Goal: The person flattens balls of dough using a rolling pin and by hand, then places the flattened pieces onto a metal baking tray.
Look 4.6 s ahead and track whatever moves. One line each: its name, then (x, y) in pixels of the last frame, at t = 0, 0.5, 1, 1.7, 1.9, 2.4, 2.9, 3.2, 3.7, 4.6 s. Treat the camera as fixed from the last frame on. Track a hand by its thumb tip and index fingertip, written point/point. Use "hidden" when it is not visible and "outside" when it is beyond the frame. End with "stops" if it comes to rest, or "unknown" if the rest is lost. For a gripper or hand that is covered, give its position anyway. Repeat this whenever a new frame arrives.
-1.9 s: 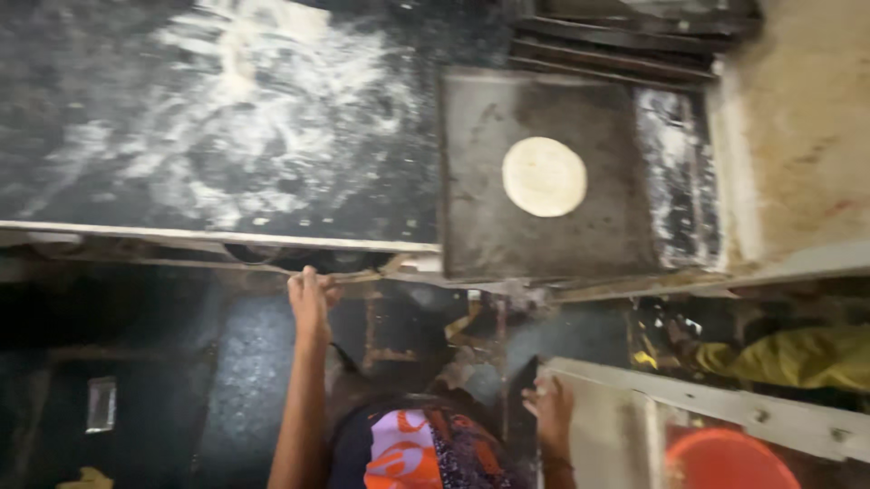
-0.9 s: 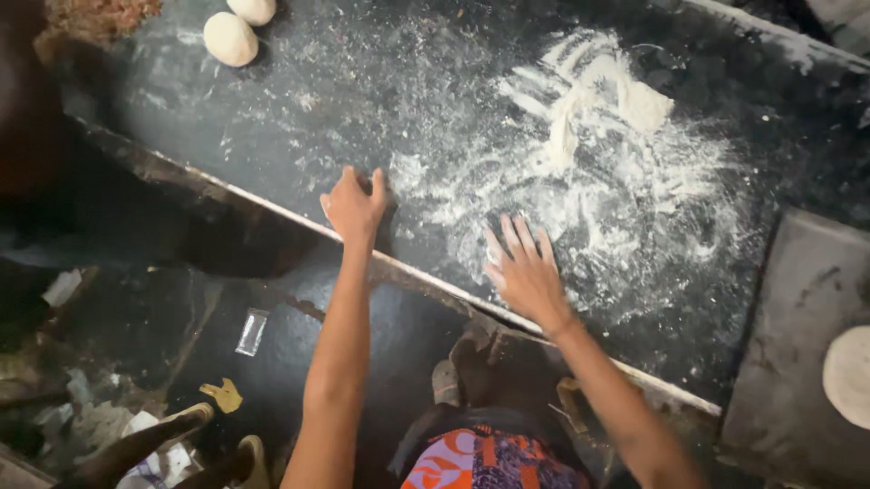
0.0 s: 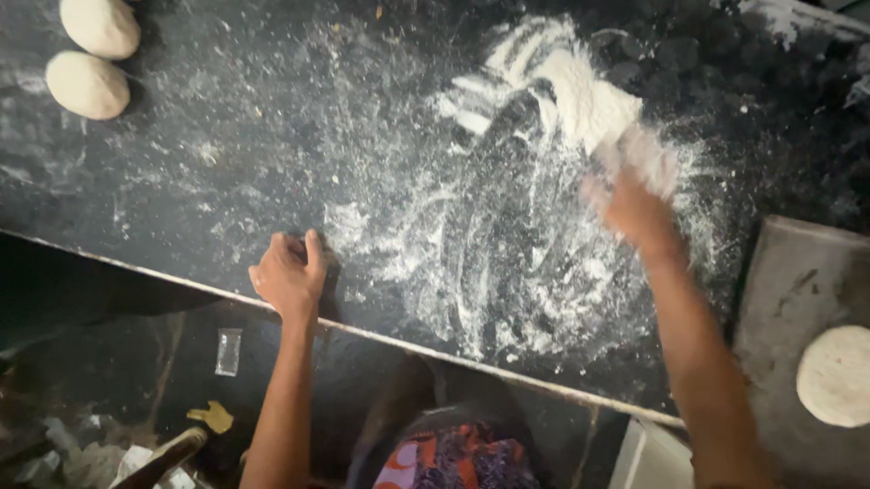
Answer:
pale round piece of dough: (87, 84) (87, 84) (87, 84) (102, 88) (167, 139) (286, 176) (519, 245) (519, 236) (525, 230) (527, 231)
left hand: (313, 233)/(300, 254) (318, 236)/(310, 254) (255, 217)/(261, 222) (146, 82)/(81, 53) (206, 139)/(149, 119) (328, 186)/(296, 148) (493, 263)/(510, 230) (506, 249)/(504, 229) (519, 230)/(519, 226) (501, 244)/(502, 269)
right hand: (582, 187)/(602, 148) (603, 202)/(611, 189) (564, 190)/(571, 185) (590, 241)/(602, 232) (608, 255)/(625, 248) (592, 252)/(589, 254) (562, 248)/(564, 244) (527, 251)/(542, 222) (543, 225)/(535, 217) (540, 190)/(551, 182)

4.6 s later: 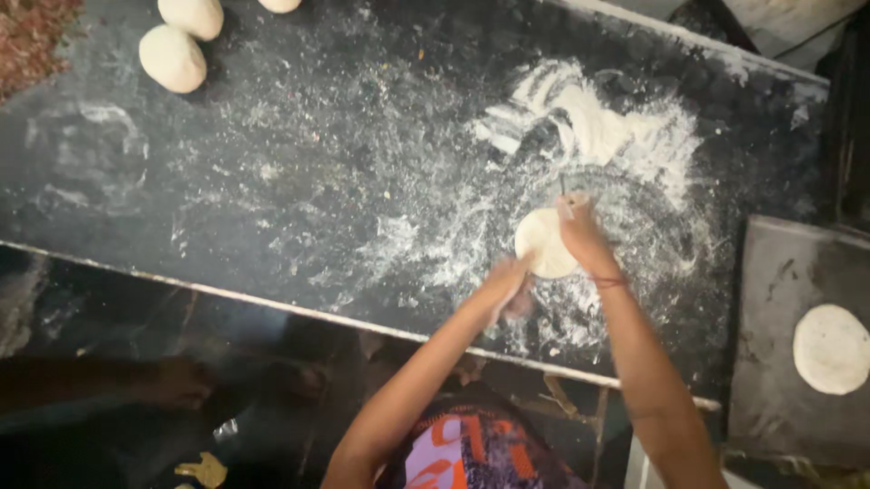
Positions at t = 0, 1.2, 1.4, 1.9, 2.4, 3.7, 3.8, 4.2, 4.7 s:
pale round piece of dough: (551, 242) (550, 253) (546, 253) (553, 259) (552, 263) (541, 261) (539, 259) (531, 260) (532, 261)
left hand: (531, 253)/(529, 278) (512, 252)/(517, 263) (525, 279)/(533, 289) (518, 288)/(532, 295) (462, 275)/(489, 293) (506, 286)/(525, 293) (509, 282)/(528, 289) (505, 278)/(528, 294) (499, 273)/(523, 287)

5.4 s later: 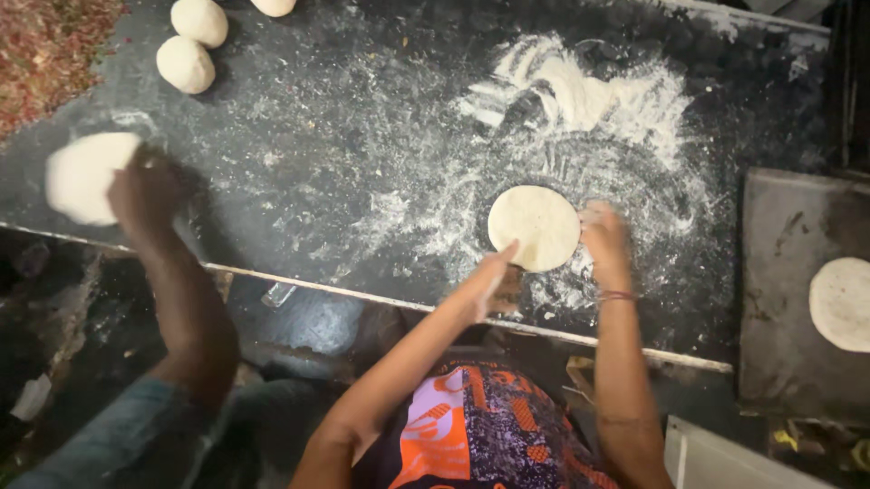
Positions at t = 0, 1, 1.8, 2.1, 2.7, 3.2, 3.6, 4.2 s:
left hand: (508, 238)/(503, 250) (449, 199)/(468, 193) (453, 244)/(471, 249) (464, 251)/(480, 266) (495, 253)/(511, 278) (472, 246)/(496, 265) (461, 249)/(483, 269) (479, 260)/(498, 273)
right hand: (595, 219)/(593, 217) (567, 144)/(609, 109) (482, 184)/(505, 147) (490, 191)/(524, 156) (554, 169)/(556, 163) (539, 185)/(576, 147) (515, 220)/(539, 190) (519, 186)/(542, 157)

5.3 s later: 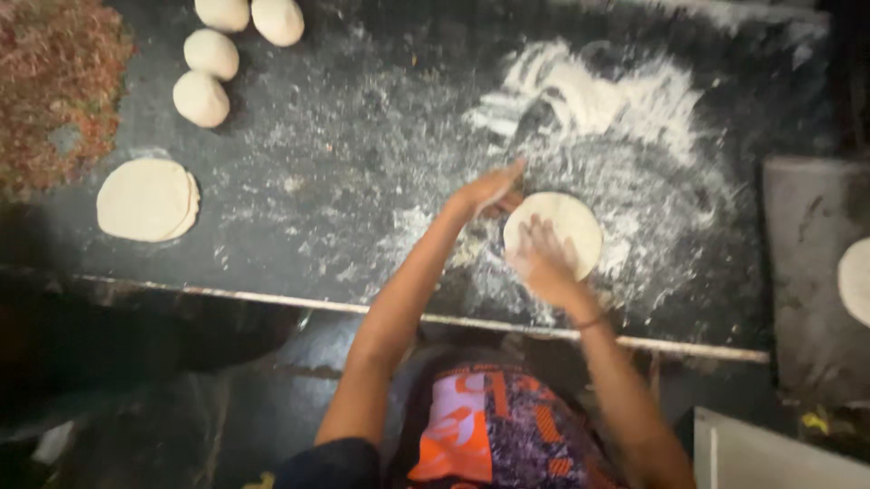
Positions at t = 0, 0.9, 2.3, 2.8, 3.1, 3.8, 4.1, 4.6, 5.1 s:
pale round piece of dough: (553, 239) (551, 240) (542, 240) (540, 240) (543, 245) (589, 254) (710, 271) outside outside
left hand: (534, 147)/(531, 167) (606, 232)/(600, 145) (613, 221)/(596, 159) (491, 158)/(488, 168) (503, 226)/(490, 225) (593, 250)/(588, 240) (827, 354)/(824, 302) (649, 317)/(635, 302) (637, 311)/(620, 299)
right hand: (504, 257)/(528, 219) (551, 241)/(585, 201) (734, 300)/(667, 285) (628, 206)/(605, 209) (662, 265)/(634, 254) (651, 292)/(659, 262) (812, 300)/(785, 245) outside outside

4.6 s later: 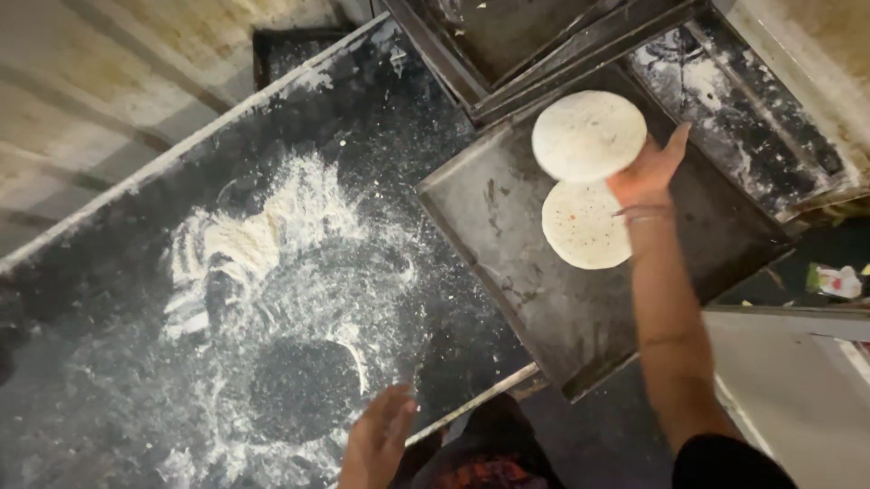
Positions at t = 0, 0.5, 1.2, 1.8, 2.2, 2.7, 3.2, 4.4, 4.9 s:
pale round piece of dough: (589, 136) (571, 134) stops
pale round piece of dough: outside outside outside outside outside outside (49, 376) (314, 330) (309, 362)
left hand: (410, 403)/(405, 386) (394, 409)/(389, 393) (318, 414)/(270, 415) outside outside/(84, 485) outside (52, 358)/(14, 360) (316, 320)/(298, 303) (306, 384)/(280, 360)
right hand: (692, 124)/(611, 107) (694, 136)/(693, 129) (355, 298)/(374, 235) (198, 446)/(191, 394) (317, 376)/(326, 329) (341, 379)/(318, 343) (420, 266)/(435, 239) (377, 299)/(388, 271) (324, 362)/(305, 327)

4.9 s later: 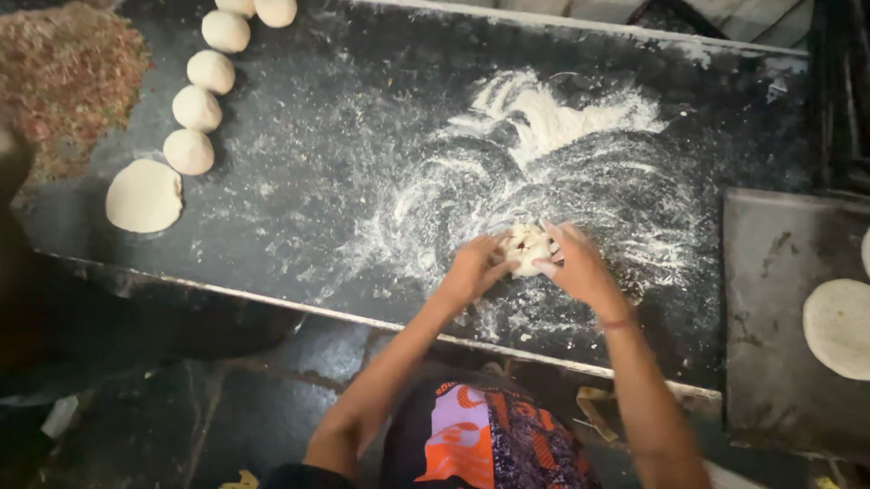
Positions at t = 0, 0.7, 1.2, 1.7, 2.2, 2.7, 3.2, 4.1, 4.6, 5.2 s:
left hand: (515, 263)/(509, 230) (524, 254)/(531, 246) (496, 309)/(502, 307) (488, 238)/(496, 239) (491, 279)/(501, 286) (462, 269)/(475, 277) (417, 265)/(438, 268) (461, 281)/(482, 294) (521, 289)/(542, 312) (478, 283)/(498, 302)
right hand: (538, 260)/(545, 224) (549, 255)/(547, 249) (520, 180)/(531, 154) (617, 157)/(620, 138) (550, 192)/(577, 171) (510, 186)/(556, 157) (464, 215)/(500, 169) (463, 250)/(481, 201) (534, 190)/(564, 148) (532, 220)/(560, 188)

